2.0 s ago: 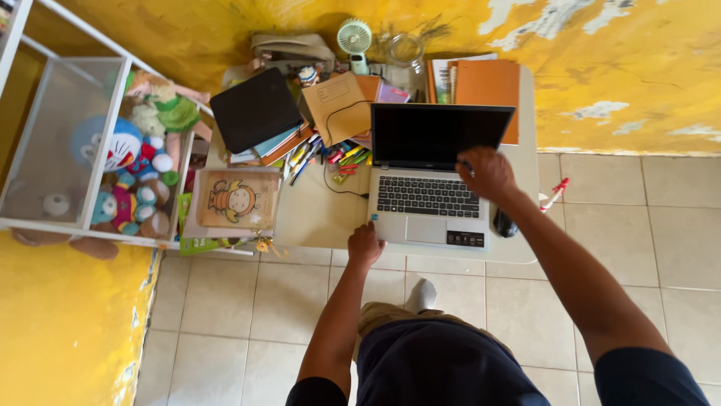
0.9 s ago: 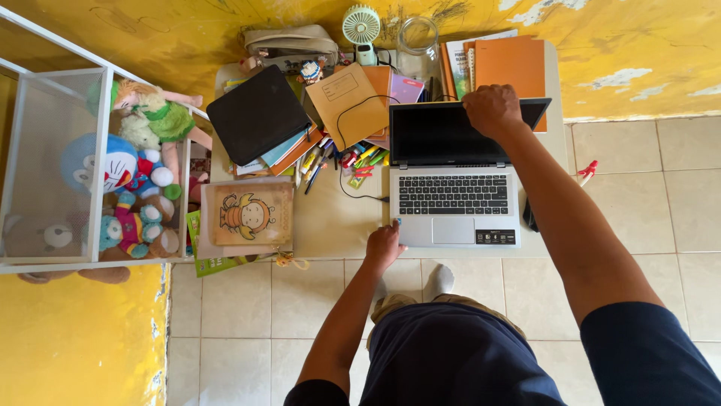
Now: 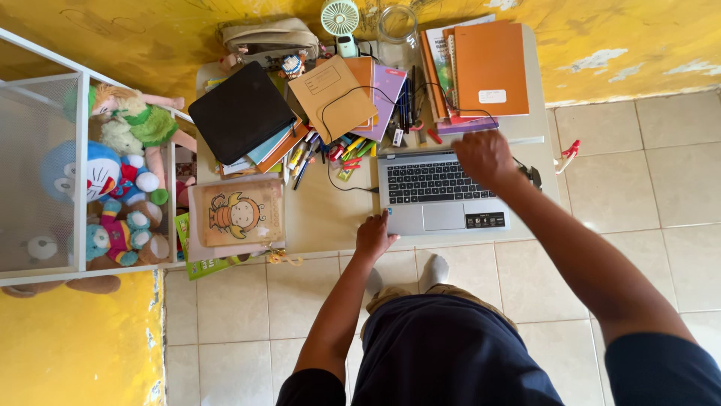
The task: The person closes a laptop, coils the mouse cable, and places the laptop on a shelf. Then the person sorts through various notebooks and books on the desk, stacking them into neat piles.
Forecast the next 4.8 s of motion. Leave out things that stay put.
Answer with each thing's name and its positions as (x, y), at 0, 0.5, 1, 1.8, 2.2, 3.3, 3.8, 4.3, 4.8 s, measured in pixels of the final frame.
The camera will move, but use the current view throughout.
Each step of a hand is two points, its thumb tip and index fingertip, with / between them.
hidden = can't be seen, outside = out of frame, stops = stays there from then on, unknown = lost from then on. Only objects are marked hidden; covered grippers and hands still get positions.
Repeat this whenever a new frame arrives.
black wired mouse: (532, 178) (532, 178) (532, 178) (532, 178) (532, 178) (532, 178) (528, 185) (526, 158) (471, 196)
left hand: (398, 239)/(384, 209) (379, 231)/(374, 227) (375, 239)/(372, 240) (381, 189)/(381, 201) (377, 186)/(380, 198) (358, 184)/(364, 193) (339, 184)/(341, 196) (345, 119)/(348, 129) (409, 204)/(397, 217)
right hand: (466, 147)/(466, 153) (459, 217)/(457, 211) (457, 239)/(454, 233) (448, 241)/(447, 233) (447, 240)/(445, 227) (445, 241)/(443, 223) (514, 199)/(543, 172) (512, 166)/(543, 144) (465, 212)/(482, 180)

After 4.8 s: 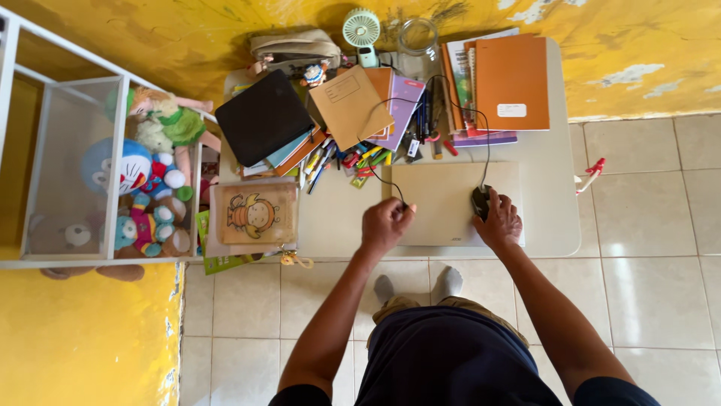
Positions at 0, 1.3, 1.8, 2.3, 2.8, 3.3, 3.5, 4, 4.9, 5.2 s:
left hand: (415, 206)/(403, 218) (439, 152)/(439, 132) (438, 205)/(437, 202) (443, 172)/(443, 171) (435, 173)/(444, 170) (444, 176)/(452, 172) (447, 174)/(455, 167) (438, 171)/(446, 162) (453, 176)/(454, 174) (444, 180)/(442, 177)
right hand: (475, 220)/(494, 189) (466, 187)/(447, 201) (507, 147)/(492, 149) (511, 158)/(501, 175) (471, 195)/(462, 216) (466, 183)/(464, 198) (474, 170)/(470, 193) (460, 176)/(467, 191) (461, 159)/(465, 166) (448, 168)/(457, 188)

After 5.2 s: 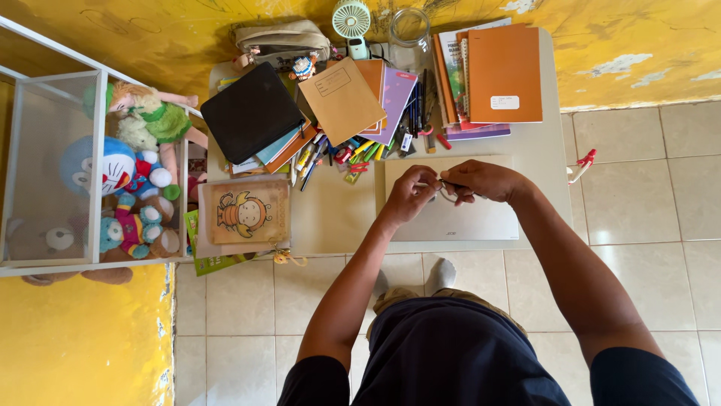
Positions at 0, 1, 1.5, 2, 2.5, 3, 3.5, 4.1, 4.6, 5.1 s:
black wired mouse: hidden (405, 235) (401, 240) (409, 238) (413, 229) (423, 218) (412, 214) (354, 216) (335, 208) (333, 210)
left hand: (439, 184)/(437, 181) (415, 183)/(424, 200) (426, 197)/(426, 212) (422, 192)/(426, 206) (421, 183)/(430, 188) (435, 178)/(429, 197) (399, 171)/(405, 197) (349, 203)/(343, 191) (334, 197)/(321, 185) (357, 204)/(356, 204)
right hand: (443, 173)/(452, 194) (423, 178)/(426, 197) (445, 197)/(441, 199) (435, 188)/(442, 194) (436, 191)/(440, 182) (443, 197)/(447, 198) (416, 203)/(417, 196) (353, 206)/(355, 199) (358, 210)/(361, 200) (485, 201)/(493, 193)

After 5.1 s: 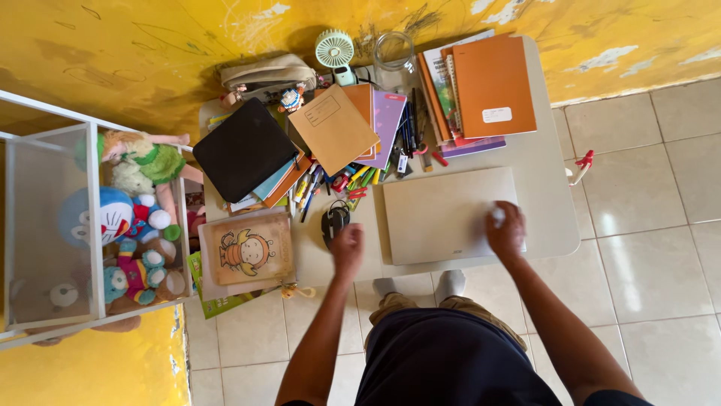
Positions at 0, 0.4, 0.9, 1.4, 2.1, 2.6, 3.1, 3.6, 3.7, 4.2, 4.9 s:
silver laptop: (453, 215) (456, 217) (461, 221) (454, 243) (216, 255) (128, 271) (76, 253) (18, 198) (9, 191) (27, 178) (33, 174)
left hand: (360, 228)/(359, 227) (412, 241)/(389, 231) (404, 223)/(399, 244) (390, 262)/(389, 258) (204, 329)/(216, 304) (130, 340)/(147, 316) (88, 317)/(108, 303) (51, 254)/(75, 247) (35, 246)/(58, 235) (63, 232)/(63, 231) (73, 229)/(72, 230)
right hand: (489, 213)/(495, 204) (511, 225)/(525, 214) (514, 207)/(525, 221) (512, 221)/(523, 236) (305, 198)/(278, 199) (191, 268)/(187, 264) (140, 236)/(136, 235) (73, 188)/(73, 188) (54, 179)/(58, 182) (62, 168)/(65, 169) (65, 166)/(66, 167)

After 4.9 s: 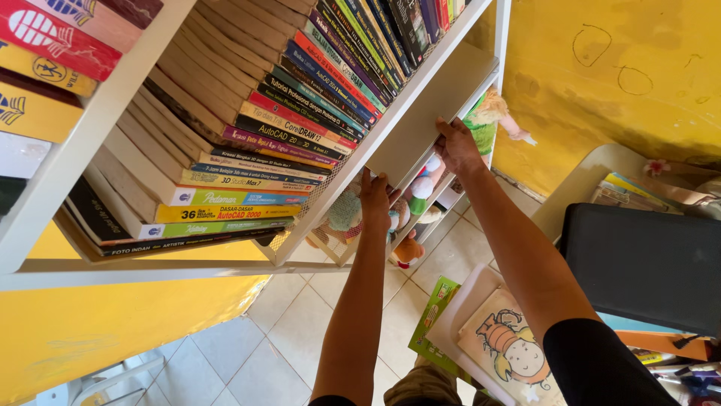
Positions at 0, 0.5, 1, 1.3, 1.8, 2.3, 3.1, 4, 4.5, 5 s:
black wired mouse: outside outside outside outside outside outside outside outside outside (563, 362)
left hand: (383, 176)/(370, 165) (383, 177)/(370, 165) (385, 175)/(368, 163) (386, 177)/(369, 166) (411, 221)/(410, 213) outside/(591, 387) outside outside outside (556, 349)/(543, 324)
right hand: (440, 119)/(435, 116) (438, 122)/(442, 137) (436, 124)/(448, 139) (436, 130)/(450, 140) (494, 282)/(495, 282) outside outside outside outside (519, 311)/(536, 304)

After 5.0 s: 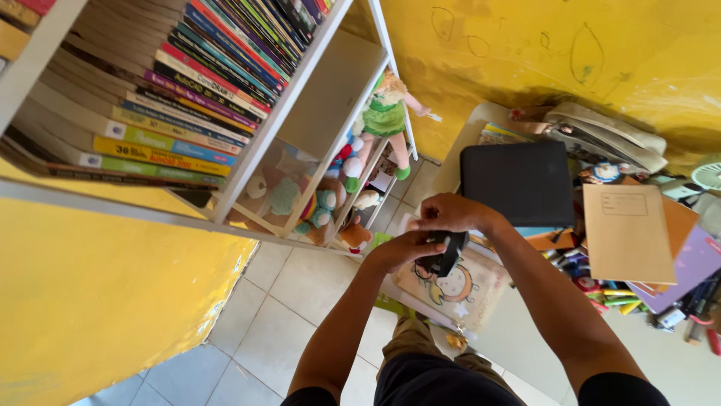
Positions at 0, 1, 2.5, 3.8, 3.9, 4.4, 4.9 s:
black wired mouse: (442, 253) (309, 118) (342, 146) stops
left hand: (443, 249)/(444, 242) (308, 111)/(313, 126) (527, 342)/(514, 334) (562, 355)/(549, 350) (586, 361)/(573, 355) outside outside
right hand: (413, 228)/(432, 225) (423, 224)/(423, 224) (612, 394)/(607, 392) outside outside outside outside

